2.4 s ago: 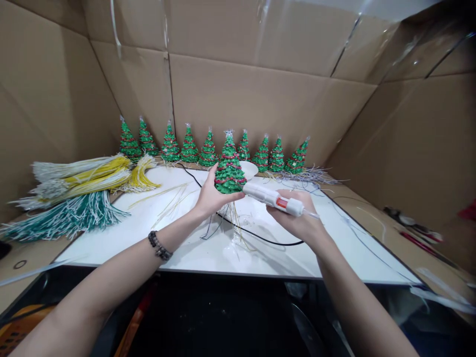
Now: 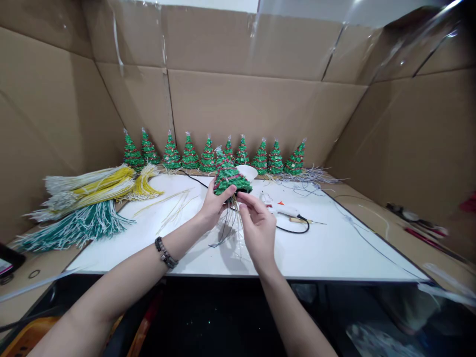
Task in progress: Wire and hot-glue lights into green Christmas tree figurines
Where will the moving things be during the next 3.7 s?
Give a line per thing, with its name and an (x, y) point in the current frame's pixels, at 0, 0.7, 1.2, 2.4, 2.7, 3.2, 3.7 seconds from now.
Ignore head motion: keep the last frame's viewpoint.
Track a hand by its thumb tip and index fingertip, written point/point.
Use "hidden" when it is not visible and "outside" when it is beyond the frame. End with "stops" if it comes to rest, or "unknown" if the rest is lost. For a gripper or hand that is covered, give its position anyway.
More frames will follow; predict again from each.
green Christmas tree figurine: (229, 177) (229, 176) (236, 178) (239, 183) (246, 183) stops
left hand: (236, 185)/(226, 176) (233, 186)/(224, 178) (238, 195)/(229, 178) (240, 200)/(235, 181) (241, 204)/(242, 183) (244, 210)/(239, 182) (247, 212)/(240, 182)
right hand: (242, 203)/(239, 194) (227, 190)/(229, 196) (234, 193)/(231, 196) (238, 200)/(230, 203) (243, 204)/(239, 208) (242, 206)/(243, 206) (239, 206)/(245, 200)

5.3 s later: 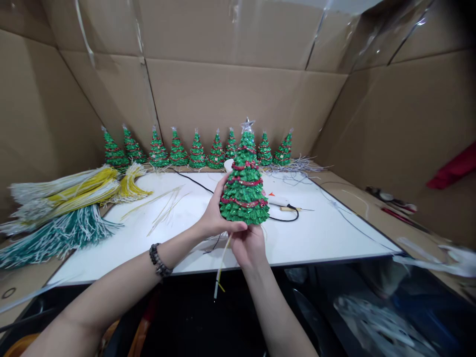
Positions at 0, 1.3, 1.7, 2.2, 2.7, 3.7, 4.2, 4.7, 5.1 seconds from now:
green Christmas tree figurine: (245, 183) (246, 187) (250, 191) (251, 191) (237, 178) (225, 172) stops
left hand: (246, 229)/(233, 173) (247, 228)/(237, 177) (250, 232)/(244, 182) (252, 229)/(247, 183) (238, 211)/(226, 175) (235, 203)/(215, 168) (242, 203)/(210, 165) stops

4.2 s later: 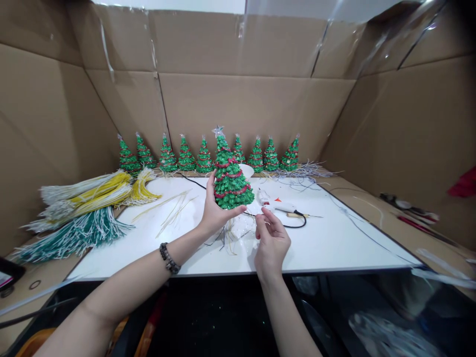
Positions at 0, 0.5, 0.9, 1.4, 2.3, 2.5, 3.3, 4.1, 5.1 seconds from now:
green Christmas tree figurine: (229, 178) (229, 178) (230, 178) (235, 180) (239, 181) (238, 182) (227, 182) (101, 167) (170, 173)
yellow and white light wire: hidden hidden hidden hidden hidden hidden hidden (180, 203) (271, 235)
left hand: (247, 208)/(217, 170) (248, 208)/(217, 170) (248, 208)/(218, 171) (252, 215)/(224, 172) (254, 217)/(226, 173) (254, 218)/(226, 172) (216, 228)/(205, 181) (58, 218)/(115, 168) (186, 217)/(156, 169)
right hand: (258, 213)/(262, 209) (253, 215)/(261, 207) (268, 213)/(264, 208) (250, 201)/(252, 184) (243, 206)/(251, 188) (244, 206)/(251, 188) (244, 217)/(237, 188) (175, 190)/(185, 197) (282, 200)/(273, 206)

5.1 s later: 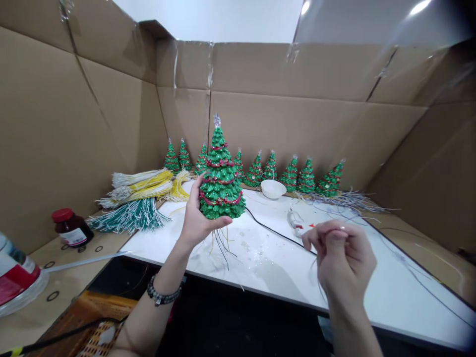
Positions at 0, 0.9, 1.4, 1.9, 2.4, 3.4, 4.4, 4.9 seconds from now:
green Christmas tree figurine: (221, 178) (231, 183) (230, 182) (247, 193) (250, 194) (253, 198) (268, 196) (292, 189)
yellow and white light wire: (318, 260) (314, 261) (377, 260) (417, 267) (380, 256) (352, 300) (335, 243) (306, 213)
left hand: (231, 221)/(207, 172) (246, 223)/(216, 178) (250, 222)/(213, 175) (267, 235)/(230, 182) (268, 233)/(233, 184) (255, 226)/(237, 188) (281, 237)/(253, 187) (295, 224)/(278, 182)
right hand: (336, 226)/(323, 230) (347, 234)/(332, 235) (365, 249)/(335, 242) (468, 268)/(355, 275) (385, 248)/(312, 257) (289, 267)/(261, 274) (273, 226)/(277, 231) (294, 207)/(290, 213)

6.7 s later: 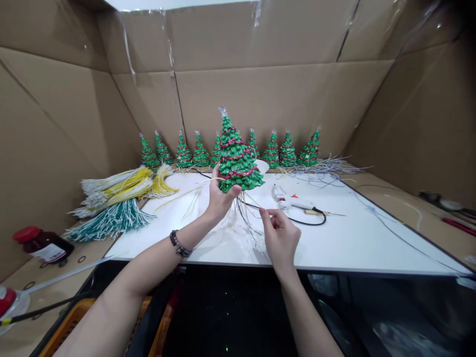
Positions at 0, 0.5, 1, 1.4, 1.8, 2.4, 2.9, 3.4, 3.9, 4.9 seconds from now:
green Christmas tree figurine: (236, 160) (236, 160) (238, 162) (237, 165) (236, 171) stops
white hot glue gun: (289, 202) (289, 202) (289, 202) (289, 202) (287, 201) (316, 185) (276, 199) stops
yellow and white light wire: (244, 200) (246, 206) (250, 208) (245, 214) hidden hidden hidden hidden hidden hidden
left hand: (239, 188)/(222, 158) (239, 192)/(223, 157) (248, 193)/(226, 159) (251, 185)/(226, 164) (249, 183)/(227, 169) (251, 186)/(228, 170) (253, 189)/(230, 170) stops
right hand: (261, 209)/(261, 218) (256, 218)/(256, 228) (266, 212)/(261, 210) (272, 202)/(266, 201) (302, 207)/(290, 199) (300, 189)/(300, 191) (278, 203)/(286, 208) stops

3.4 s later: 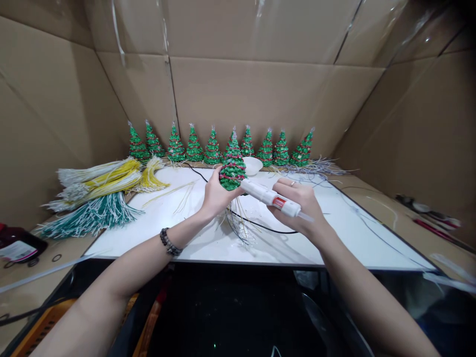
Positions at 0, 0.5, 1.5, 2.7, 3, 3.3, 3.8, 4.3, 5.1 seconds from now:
white hot glue gun: (271, 198) (271, 198) (272, 198) (272, 199) (272, 198) (281, 188) (280, 197) (285, 200) (285, 200)
left hand: (248, 186)/(226, 166) (247, 187)/(225, 167) (247, 187)/(226, 166) (248, 188)/(226, 166) (248, 187)/(226, 166) (247, 185)/(224, 166) (241, 176)/(229, 166) (239, 176)/(231, 172) (254, 189)/(230, 164)
right hand: (272, 200)/(281, 206) (272, 201)/(281, 206) (272, 201)/(282, 206) (272, 198)/(281, 205) (272, 199)/(281, 205) (279, 193)/(278, 194) (284, 202)/(282, 192) (241, 197)/(237, 189) (244, 187)/(240, 184)

